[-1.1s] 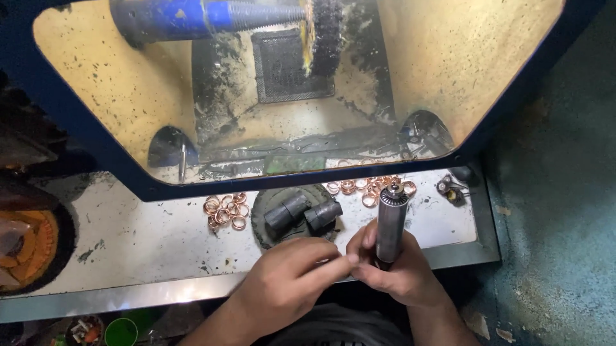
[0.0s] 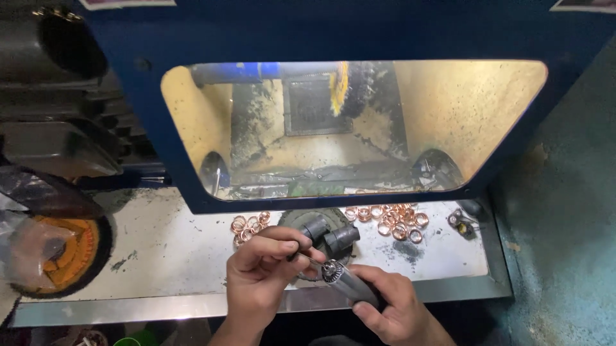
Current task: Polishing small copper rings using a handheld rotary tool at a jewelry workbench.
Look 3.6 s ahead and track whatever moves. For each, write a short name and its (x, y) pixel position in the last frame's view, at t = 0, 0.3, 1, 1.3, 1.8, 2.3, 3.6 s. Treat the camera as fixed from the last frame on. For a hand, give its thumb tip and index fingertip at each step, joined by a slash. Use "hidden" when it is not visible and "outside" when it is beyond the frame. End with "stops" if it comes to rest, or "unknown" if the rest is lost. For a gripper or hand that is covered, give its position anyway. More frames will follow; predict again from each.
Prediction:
metal rotary tool handpiece: (351, 285) (348, 284) (316, 294) (313, 298) (317, 300) (336, 284) (343, 287)
dark-handled chuck key: (472, 208) (472, 208) (477, 214) (475, 203) (354, 294) (371, 274) (385, 287)
small polishing wheel bit: (308, 256) (321, 257) (302, 272) (305, 275) (311, 282) (343, 270) (357, 274)
left hand: (303, 262)/(293, 254) (321, 265)/(315, 258) (310, 294)/(333, 294) (306, 286)/(332, 294) (312, 291)/(333, 303) (339, 284)/(352, 302) (356, 294)/(351, 292)
right hand: (357, 305)/(348, 270) (354, 305)/(348, 269) (457, 207)/(475, 190) (465, 191)/(479, 178) (360, 305)/(365, 285) (386, 281)/(377, 267) (376, 307)/(390, 289)

